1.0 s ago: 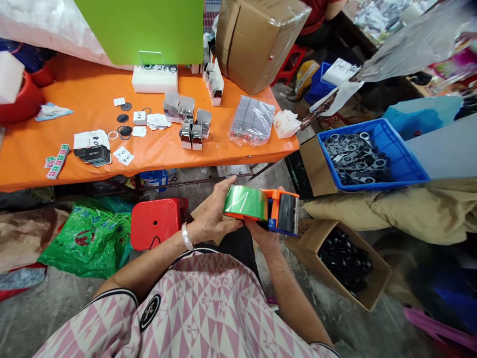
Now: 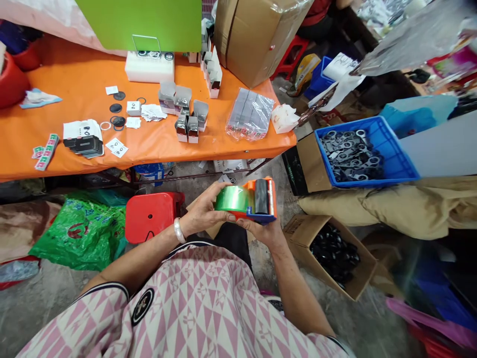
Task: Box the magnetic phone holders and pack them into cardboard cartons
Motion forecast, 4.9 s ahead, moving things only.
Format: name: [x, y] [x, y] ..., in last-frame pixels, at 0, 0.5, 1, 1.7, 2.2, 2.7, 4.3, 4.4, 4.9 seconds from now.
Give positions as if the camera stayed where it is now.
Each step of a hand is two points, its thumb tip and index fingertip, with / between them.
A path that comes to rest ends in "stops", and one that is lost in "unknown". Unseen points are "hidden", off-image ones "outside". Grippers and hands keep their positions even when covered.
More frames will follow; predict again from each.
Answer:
orange and blue tape dispenser with green tape roll: [247, 201] [268, 205] [251, 217] [231, 205] [226, 211] [214, 222] [224, 213] [224, 213] [221, 210]
long brown cardboard carton: [216, 225] [216, 225] [216, 225] [216, 225] [216, 225] [216, 225] [220, 200] [221, 200] [229, 203]
left hand: [239, 218]/[236, 186] [237, 213]/[235, 186] [227, 199]/[230, 197] [218, 194]/[211, 198] [208, 194]/[207, 197] [205, 213]/[204, 210] [204, 196]/[201, 193] [203, 196]/[200, 192] [214, 211]/[216, 201]
right hand: [236, 219]/[251, 186] [247, 217]/[270, 193] [258, 219]/[269, 206] [241, 212]/[243, 192] [234, 221]/[233, 192] [225, 232]/[218, 208] [227, 220]/[228, 207] [227, 221]/[229, 209] [225, 221]/[226, 206]

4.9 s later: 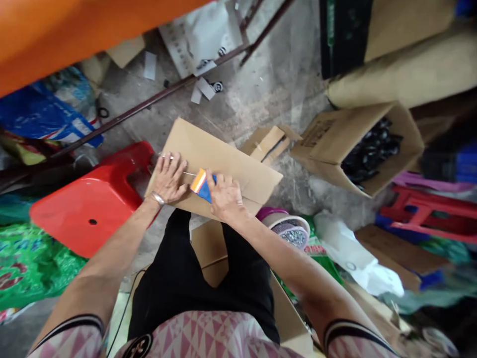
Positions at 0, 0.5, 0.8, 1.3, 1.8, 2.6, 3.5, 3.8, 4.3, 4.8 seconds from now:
orange and blue tape dispenser with green tape roll: [203, 185] [278, 213] [287, 214] [284, 205] [277, 205] [292, 184] [236, 171] [255, 214] [297, 272] [286, 249]
long brown cardboard carton: [214, 174] [223, 174] [215, 171] [236, 173] [235, 166] [225, 182] [220, 173] stops
left hand: [191, 186]/[188, 164] [202, 190]/[192, 163] [196, 190]/[193, 160] [269, 201]/[267, 185] [267, 200]/[265, 180] [242, 193]/[232, 174] [152, 141]/[157, 148] [243, 179]/[243, 198] [310, 247]/[294, 259] [286, 229]/[285, 233]
right hand: [216, 202]/[210, 171] [288, 222]/[283, 201] [296, 221]/[289, 205] [282, 212]/[278, 194] [280, 204]/[274, 201] [297, 191]/[280, 170] [244, 177]/[237, 166] [253, 230]/[274, 199] [283, 274]/[325, 273] [275, 256]/[299, 244]

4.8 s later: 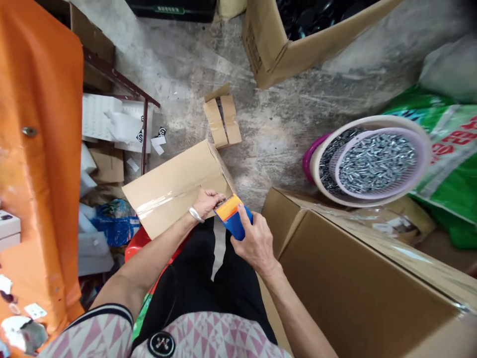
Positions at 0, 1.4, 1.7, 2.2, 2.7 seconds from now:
orange and blue tape dispenser with green tape roll: [234, 217] [240, 189] [240, 189] [261, 233] [250, 228]
long brown cardboard carton: [179, 189] [188, 187] [191, 187] [197, 189] [198, 191]
left hand: [227, 197]/[225, 202] [209, 141]/[205, 134] [213, 134]/[211, 134] [228, 146]/[221, 146] [230, 145]/[224, 137]
right hand: [237, 230]/[240, 203] [238, 199]/[245, 181] [240, 197]/[246, 178] [257, 241]/[264, 223] [249, 238]/[254, 221]

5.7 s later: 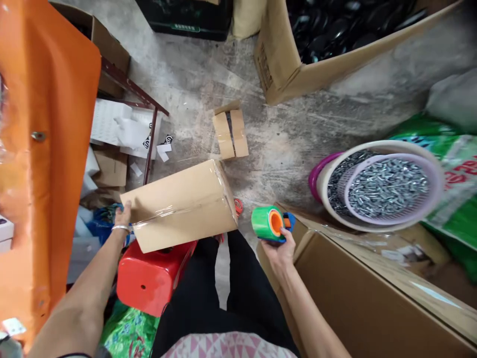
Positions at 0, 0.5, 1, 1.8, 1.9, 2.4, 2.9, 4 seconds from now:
orange and blue tape dispenser with green tape roll: [272, 224] [293, 253] [245, 248] [206, 258] [199, 254] [194, 244] [205, 236] [236, 305]
long brown cardboard carton: hidden [203, 212] [258, 195] [262, 202] [262, 202] [262, 202] [264, 201] [276, 219]
right hand: [279, 228]/[279, 223] [298, 261]/[300, 245] [249, 260]/[250, 236] [212, 268]/[206, 245] [203, 267]/[203, 243] [191, 255]/[202, 233] [200, 246]/[213, 227] [235, 316]/[244, 298]

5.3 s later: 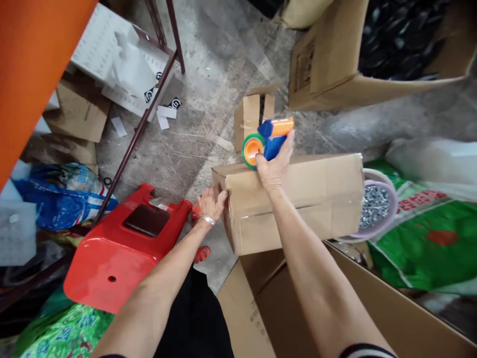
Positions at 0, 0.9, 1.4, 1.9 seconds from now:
right hand: [264, 152]/[291, 131] [255, 157]/[285, 132] [257, 157]/[285, 132] [252, 156]/[282, 131]

